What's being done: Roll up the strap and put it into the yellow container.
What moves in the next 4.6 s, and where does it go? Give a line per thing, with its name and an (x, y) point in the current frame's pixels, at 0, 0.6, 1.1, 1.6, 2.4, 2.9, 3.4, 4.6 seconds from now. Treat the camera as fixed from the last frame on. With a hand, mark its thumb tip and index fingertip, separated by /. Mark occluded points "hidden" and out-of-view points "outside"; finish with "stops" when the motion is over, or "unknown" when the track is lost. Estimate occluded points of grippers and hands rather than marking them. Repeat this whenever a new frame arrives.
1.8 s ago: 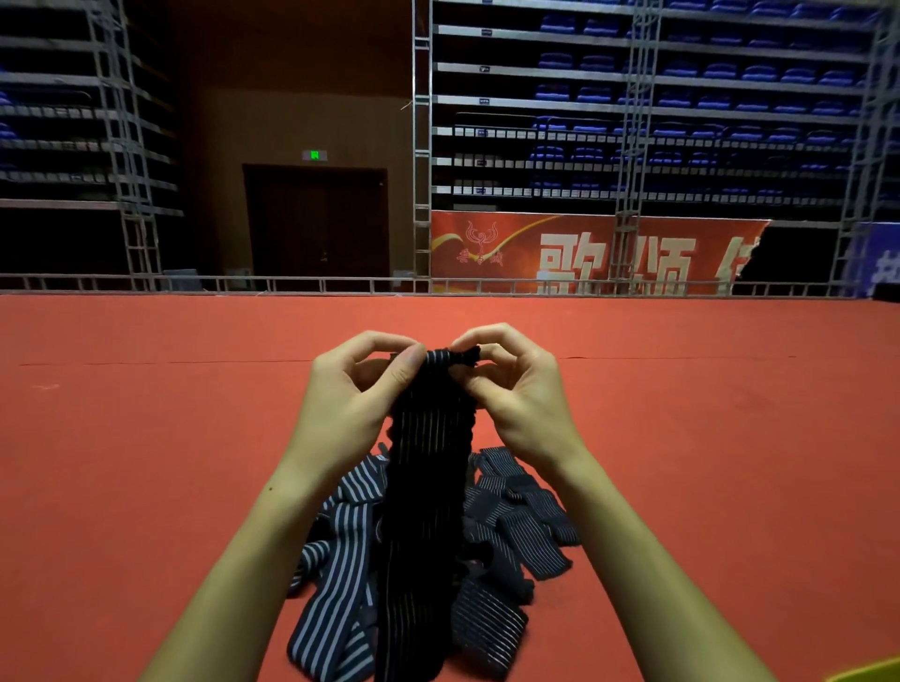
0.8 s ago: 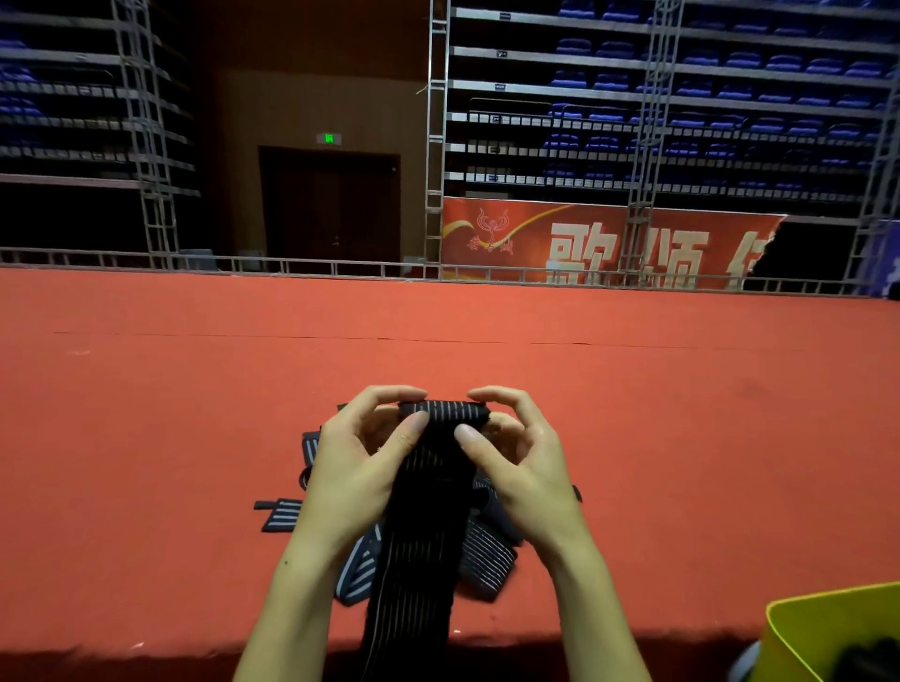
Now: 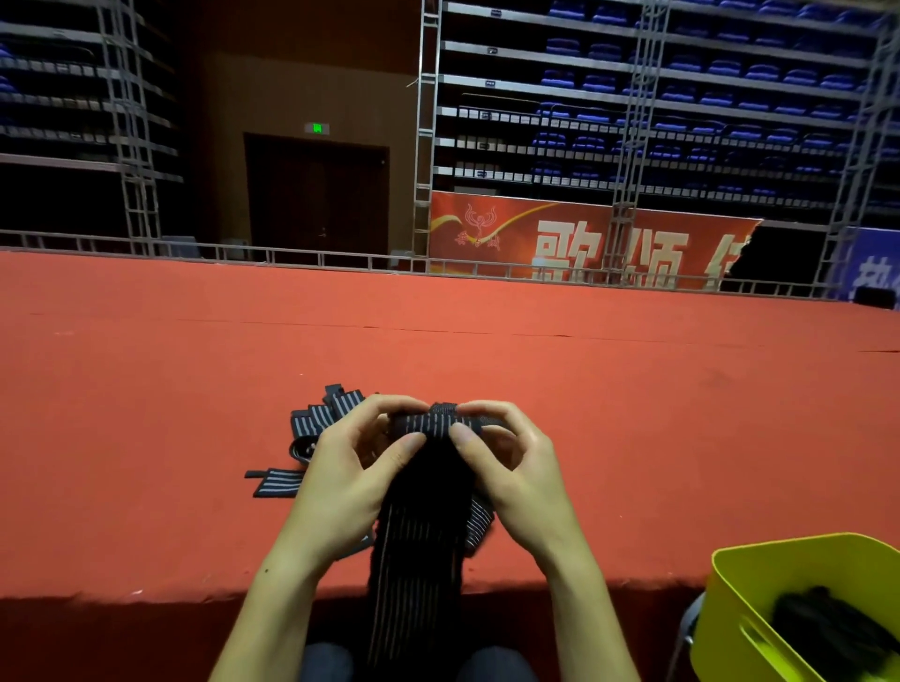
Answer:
black strap with thin white stripes: (425, 513) (420, 522) (438, 545) (411, 548) (427, 541) (429, 522) (439, 512) (436, 512)
left hand: (420, 437)/(427, 413) (407, 449)/(422, 434) (418, 459)/(420, 436) (404, 470)/(406, 430) (420, 466)/(405, 427) (410, 477)/(412, 426) (420, 463)/(427, 438) (414, 474)/(417, 446)
right hand: (457, 432)/(461, 411) (453, 458)/(459, 427) (469, 465)/(471, 443) (460, 465)/(467, 432) (473, 502)/(470, 466) (460, 476)/(471, 427) (482, 507)/(490, 465) (470, 506)/(488, 443)

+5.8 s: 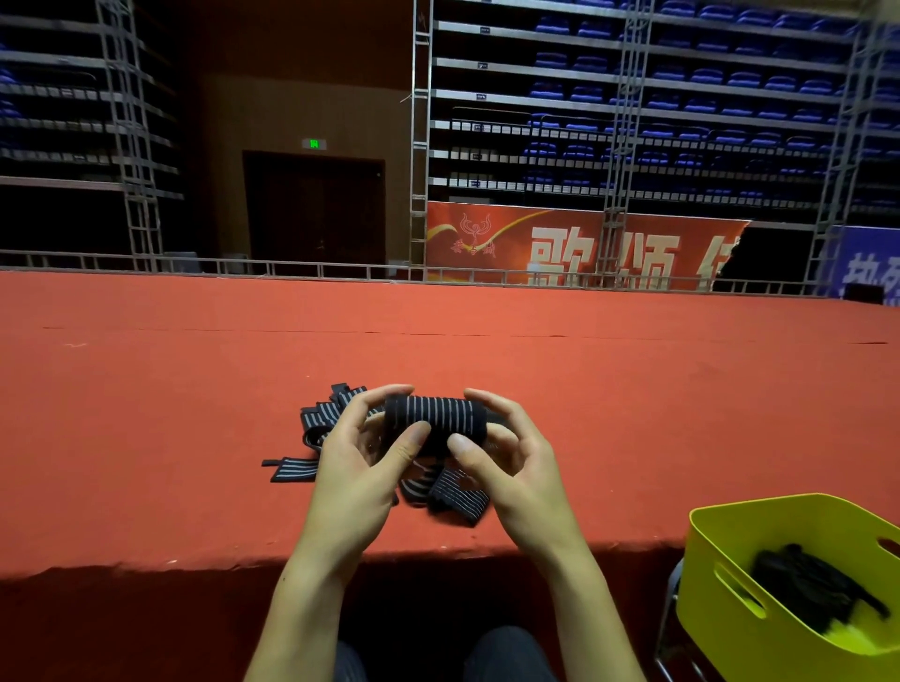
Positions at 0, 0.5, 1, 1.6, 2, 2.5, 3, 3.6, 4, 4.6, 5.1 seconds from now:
black strap with thin white stripes: (436, 422) (440, 422) (487, 418) (735, 465) (805, 528) (761, 572) (754, 576) (727, 529) (727, 529) hidden hidden
black strap with thin white stripes: hidden hidden hidden (443, 467) (443, 467) (443, 467) (443, 467) (443, 467) (443, 467) (443, 467) (466, 473)
left hand: (423, 429)/(413, 395) (415, 410)/(420, 395) (468, 420)/(468, 400) (710, 464)/(712, 449) (744, 506)/(739, 489) (731, 519)/(719, 487) (726, 519)/(721, 489) (690, 480)/(675, 450) (479, 419)/(470, 397) (432, 440)/(423, 407) (455, 441)/(439, 420)
right hand: (455, 441)/(469, 394) (460, 450)/(466, 402) (502, 436)/(516, 401) (749, 478)/(761, 447) (812, 535)/(828, 515) (758, 572)/(772, 550) (745, 581)/(759, 552) (719, 469)/(721, 455) (505, 414)/(506, 401) (463, 434)/(453, 420) (473, 438)/(465, 414)

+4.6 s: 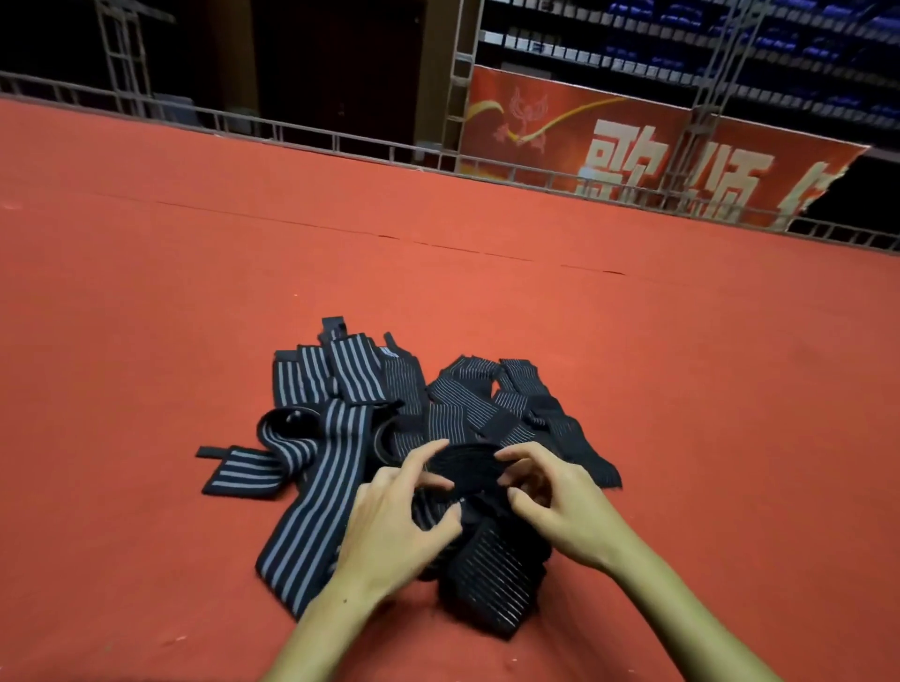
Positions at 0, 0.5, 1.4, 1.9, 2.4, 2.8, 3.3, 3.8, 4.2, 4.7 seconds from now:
black strap with thin white stripes: (471, 467) (491, 482) (489, 437) (509, 464) (488, 515) (485, 488) (470, 516) (437, 511) (333, 491) (344, 500)
left hand: (460, 510)/(451, 438) (502, 519)/(474, 458) (494, 392)/(485, 355) (484, 427)/(479, 414) (509, 438)/(481, 366) (522, 484)/(512, 378) (505, 420)/(471, 333) (455, 439)/(433, 343) (332, 402)/(319, 326) (348, 408)/(334, 330)
right hand: (515, 497)/(498, 463) (526, 495)/(519, 450) (543, 462)/(542, 411) (586, 439)/(587, 391) (599, 517)/(583, 449) (532, 430)/(551, 376) (523, 517)/(542, 422) (509, 447)/(534, 389) (491, 448)/(498, 407) (417, 441)/(445, 408)

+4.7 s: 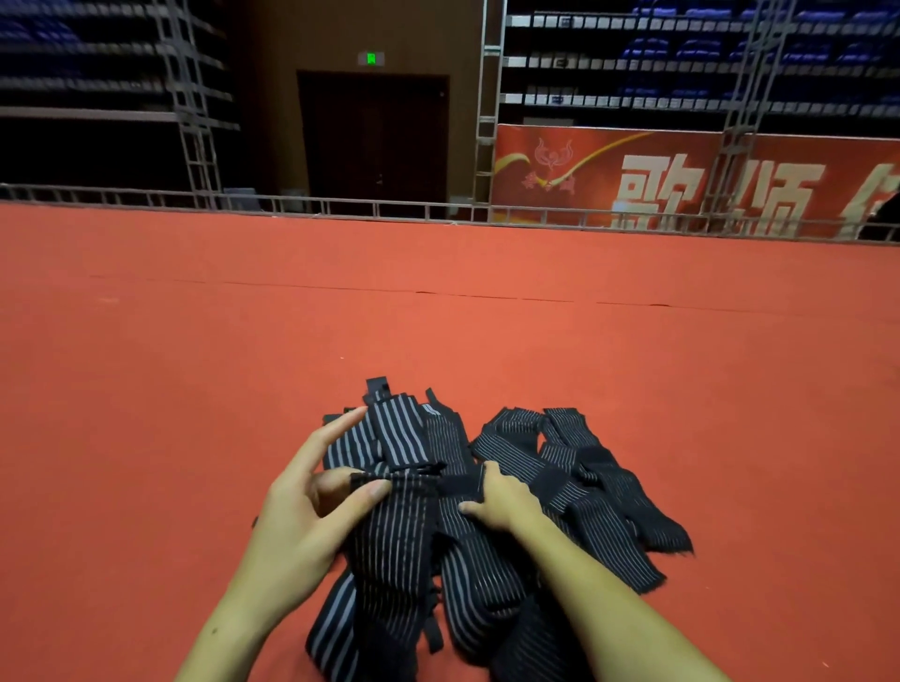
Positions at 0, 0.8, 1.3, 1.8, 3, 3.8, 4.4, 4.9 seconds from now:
black strap with thin white stripes: (391, 570) (464, 554) (498, 559) (509, 617) (487, 538) (487, 527) (501, 433) (478, 393)
black pinstriped strap with velcro patch: (461, 492) (538, 469) (654, 595) (616, 520) (731, 630) outside (666, 516) (604, 432)
left hand: (383, 484)/(366, 407) (458, 479)/(446, 425) (506, 448)/(476, 373) (532, 512)/(502, 386) (454, 391)/(439, 378) (481, 354)/(474, 316) (523, 286)/(495, 240) (488, 235)/(463, 195)
right hand: (461, 503)/(488, 466) (524, 476)/(536, 400) (539, 456)/(550, 394) (529, 396)/(554, 331) (600, 371)/(602, 311) (543, 363)/(573, 307) (560, 332)/(611, 268) (541, 520)/(550, 412)

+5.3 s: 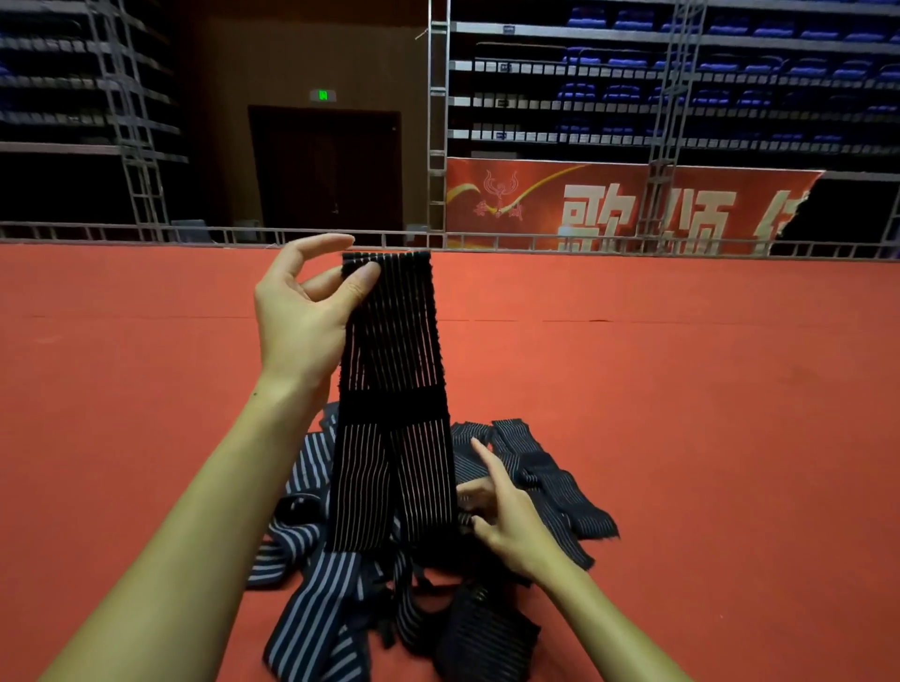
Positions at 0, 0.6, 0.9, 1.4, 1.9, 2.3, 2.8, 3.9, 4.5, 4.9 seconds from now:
black strap with thin white stripes: (382, 404) (349, 393) (381, 413) (381, 457) (416, 441) (452, 477) (419, 486) (456, 508) (439, 504) (448, 477)
black pinstriped strap with velcro patch: (419, 406) (383, 400) (413, 425) (395, 457) (416, 441) (452, 477) (419, 486) (456, 508) (439, 504) (448, 477)
left hand: (375, 272)/(351, 246) (333, 247)/(304, 222) (373, 268)/(352, 244) (388, 273)/(362, 242) (418, 304)/(406, 273) (420, 300)/(422, 296) (420, 330)/(407, 277) (426, 389)/(429, 354) (424, 384)/(427, 361) (425, 391)/(418, 362)
right hand: (479, 523)/(470, 439) (489, 516)/(490, 468) (456, 370)/(472, 334) (404, 418)/(433, 362) (455, 304)/(470, 248) (475, 323)/(489, 248) (475, 343)/(478, 302) (475, 381)/(474, 362) (486, 407)/(481, 372) (473, 389)/(482, 357)

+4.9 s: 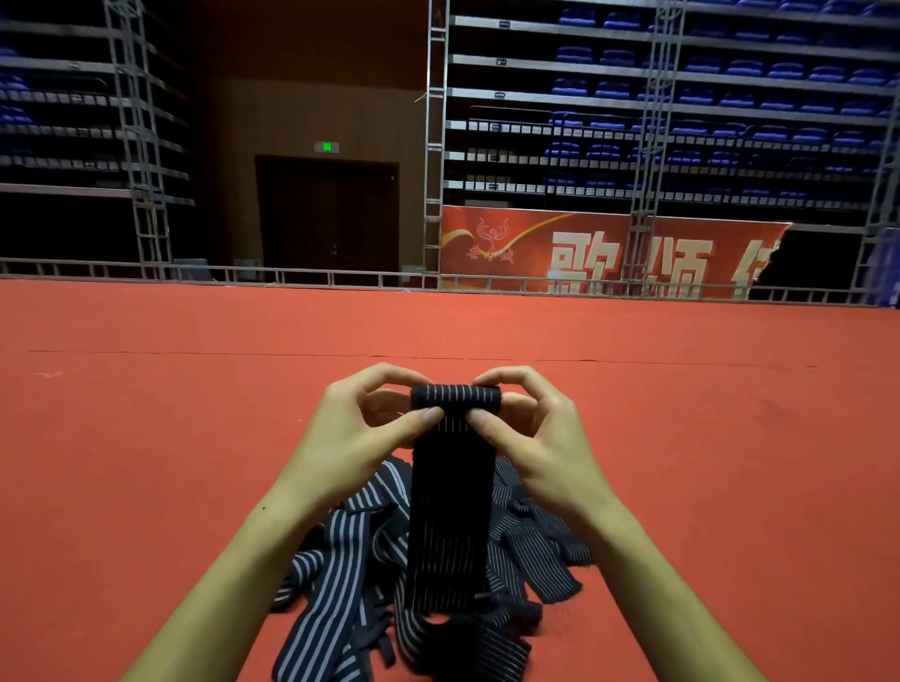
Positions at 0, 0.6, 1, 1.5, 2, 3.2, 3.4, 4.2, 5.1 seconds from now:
black strap with thin white stripes: (451, 485) (440, 515) (447, 478) (439, 496) (456, 485) (448, 476) (446, 459) (448, 454) (453, 447)
black pinstriped strap with velcro patch: (451, 485) (440, 515) (447, 478) (439, 496) (456, 485) (448, 476) (446, 459) (448, 454) (453, 447)
left hand: (434, 414)/(428, 392) (434, 417)/(432, 395) (434, 414)/(430, 404) (428, 421)/(435, 395) (429, 415)/(435, 395) (432, 411)/(436, 408) (438, 426)/(439, 402) (433, 418)/(436, 404) (434, 469)/(440, 416)
right hand: (472, 414)/(479, 388) (473, 422)/(478, 398) (473, 424)/(481, 395) (476, 434)/(477, 400) (473, 431)/(481, 396) (480, 447)/(486, 406) (491, 458)/(489, 420) (482, 452)/(486, 408) (474, 446)/(478, 419)

